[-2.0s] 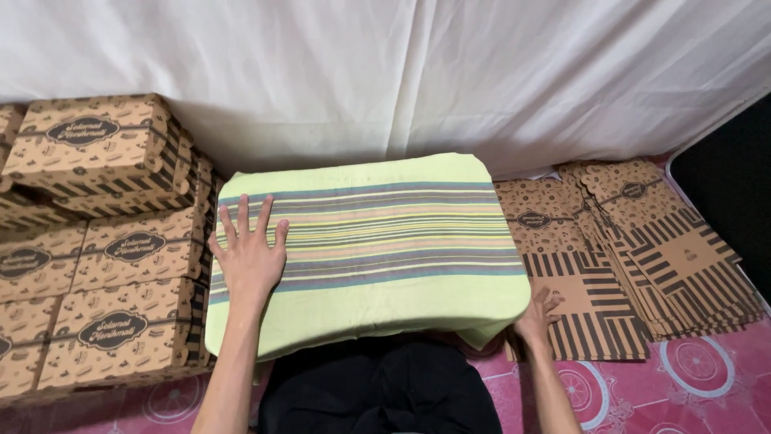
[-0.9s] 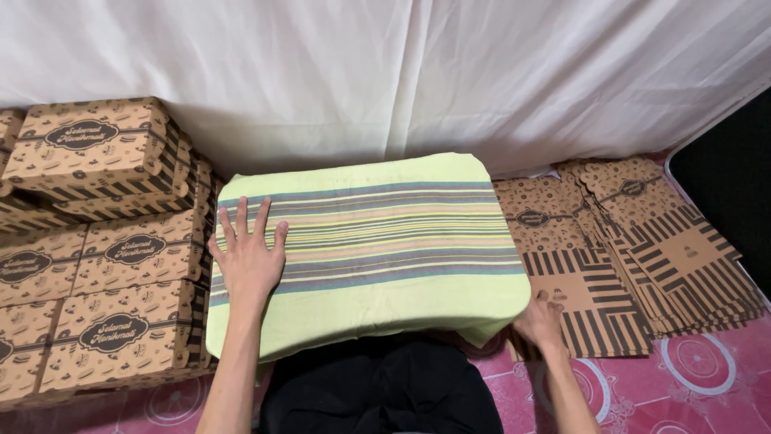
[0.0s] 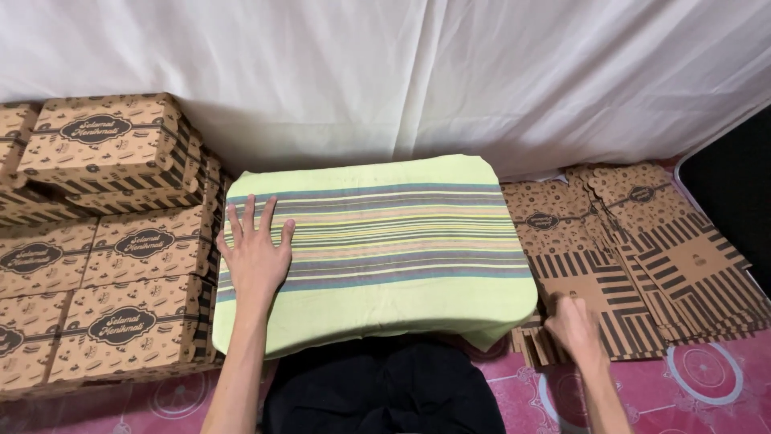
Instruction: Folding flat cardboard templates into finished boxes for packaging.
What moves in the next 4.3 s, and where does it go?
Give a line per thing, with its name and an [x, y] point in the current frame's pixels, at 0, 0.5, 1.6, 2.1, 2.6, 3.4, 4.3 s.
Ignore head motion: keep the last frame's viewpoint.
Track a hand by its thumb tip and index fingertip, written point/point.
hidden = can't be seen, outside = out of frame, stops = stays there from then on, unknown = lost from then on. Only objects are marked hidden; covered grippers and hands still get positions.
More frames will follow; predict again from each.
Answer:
printed brown cardboard box template: [575, 262] [575, 260] [575, 265] [574, 264] [588, 255] [601, 247] [601, 242]
right hand: [563, 320]/[558, 302] [566, 303]/[558, 304] [521, 304]/[530, 290] [525, 300]/[531, 295] [599, 289]/[586, 281] [643, 266]/[627, 238] [646, 280]/[635, 263]

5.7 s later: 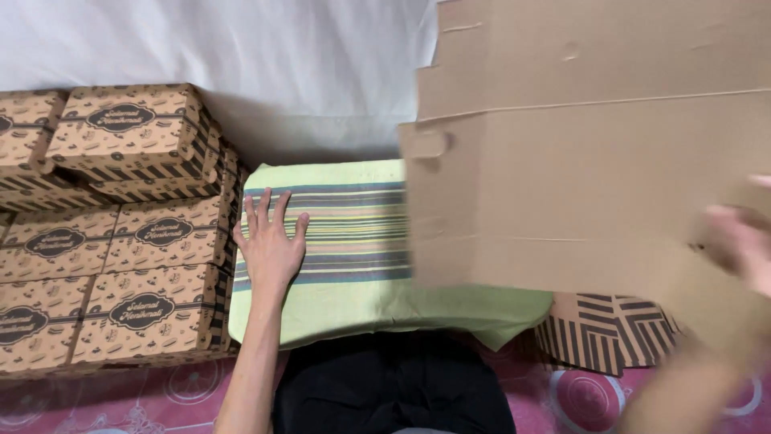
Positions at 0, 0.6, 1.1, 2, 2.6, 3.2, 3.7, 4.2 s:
printed brown cardboard box template: [590, 151] [395, 214] [395, 215] [402, 210] stops
left hand: [307, 213]/[289, 196] [303, 214]/[289, 196] [335, 224]/[337, 196] [426, 248]/[418, 214] [428, 247]/[423, 216] [427, 247]/[423, 217] [427, 257]/[422, 228] [418, 317]/[412, 275]
right hand: [691, 209]/[712, 174] [461, 228]/[463, 210] [448, 245]/[440, 215] [422, 288]/[432, 247] [436, 237]/[431, 204] [443, 287]/[439, 249] [432, 254]/[434, 220] [421, 273]/[423, 242]

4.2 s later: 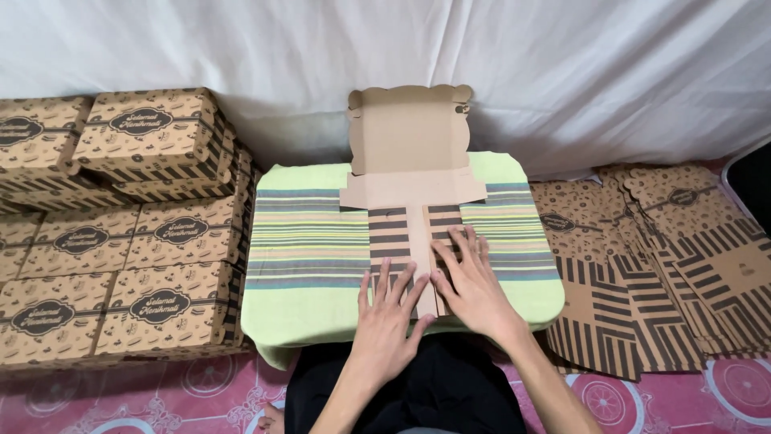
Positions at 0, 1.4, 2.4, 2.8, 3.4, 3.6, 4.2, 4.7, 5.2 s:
printed brown cardboard box template: [414, 210] [398, 261] [399, 255] stops
left hand: [430, 318]/[424, 275] [344, 259]/[327, 235] [422, 267]/[416, 229] [421, 257]/[416, 228] [402, 236]/[384, 190] [396, 227]/[380, 194] [406, 228]/[389, 192] [430, 234]/[423, 203] [429, 234]/[421, 204]
right hand: [434, 274]/[436, 242] [460, 251]/[481, 215] [431, 282]/[433, 241] [428, 238]/[434, 206] [429, 238]/[431, 199] [428, 237]/[432, 194] [427, 237]/[427, 200] [431, 230]/[426, 199] [430, 190]/[426, 160]

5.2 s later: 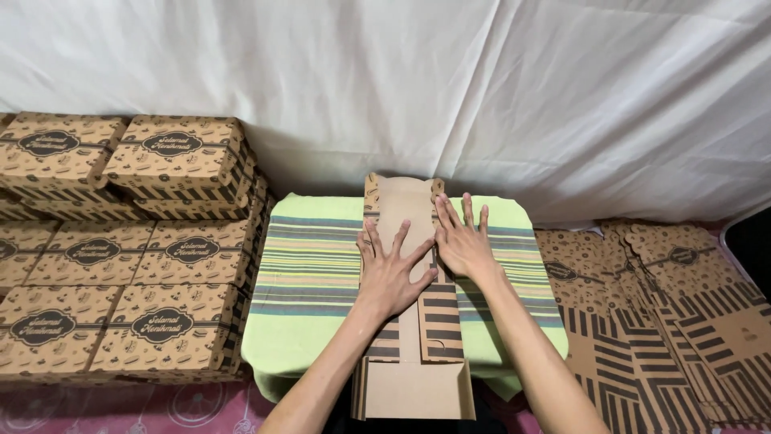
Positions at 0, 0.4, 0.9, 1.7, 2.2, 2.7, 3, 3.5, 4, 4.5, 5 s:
left hand: [438, 272]/[432, 242] [438, 271]/[432, 241] [439, 271]/[430, 243] [439, 273]/[432, 243] [439, 272]/[431, 244] [439, 270]/[429, 235] [414, 245]/[384, 209] [412, 220]/[387, 192] [365, 281]/[361, 245] [375, 427]/[379, 394] [371, 405]/[369, 372]
right hand: [440, 229]/[437, 200] [440, 215]/[438, 182] [433, 202]/[428, 196] [428, 205]/[430, 195] [421, 206]/[426, 184] [433, 237]/[437, 213] [435, 238]/[437, 213] [435, 238]/[437, 214] [459, 271]/[446, 242] [465, 391]/[478, 333] [469, 384]/[476, 347]

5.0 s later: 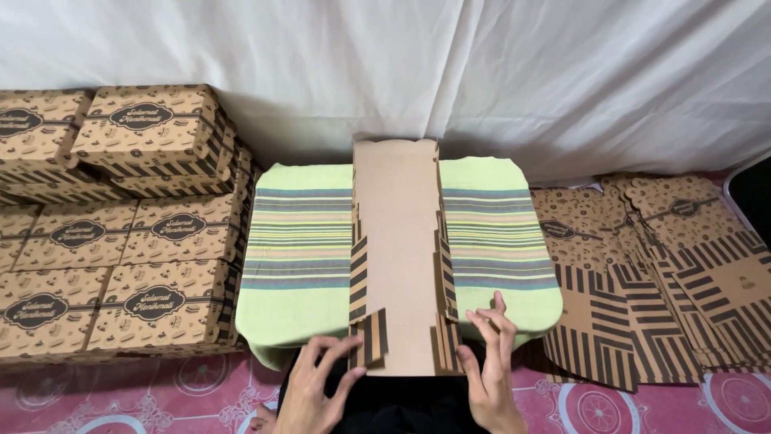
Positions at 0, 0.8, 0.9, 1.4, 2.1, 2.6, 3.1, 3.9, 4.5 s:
left hand: [363, 370]/[360, 339] [366, 310]/[358, 288] [366, 310]/[358, 288] [348, 306]/[353, 283] [343, 302]/[321, 270] stops
right hand: [460, 346]/[468, 310] [477, 284]/[464, 257] [448, 295]/[442, 277] [372, 334]/[348, 292] [369, 338]/[345, 296] [368, 343]/[347, 299] [367, 343]/[344, 300] [369, 350]/[346, 305] [370, 352]/[344, 308]

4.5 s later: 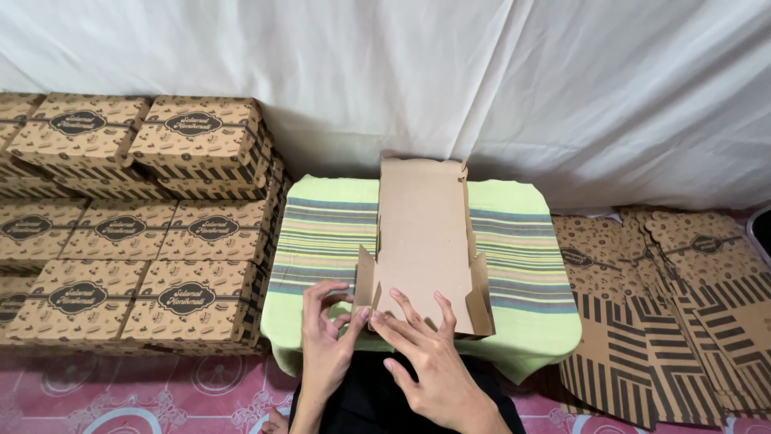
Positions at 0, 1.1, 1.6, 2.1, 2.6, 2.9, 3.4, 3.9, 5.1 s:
left hand: [368, 313]/[345, 283] [371, 311]/[375, 304] [374, 315]/[369, 299] [367, 319]/[368, 300] [370, 329]/[376, 317] [373, 324]/[383, 326] [396, 322]/[405, 306] [484, 338]/[477, 310] [482, 339]/[483, 321]
right hand: [391, 363]/[370, 317] [380, 315]/[370, 307] [382, 317]/[373, 311] [375, 324]/[369, 318] [400, 330]/[378, 307] [396, 335]/[381, 308] [489, 335]/[481, 308] [494, 333]/[487, 305] [490, 333]/[487, 312]

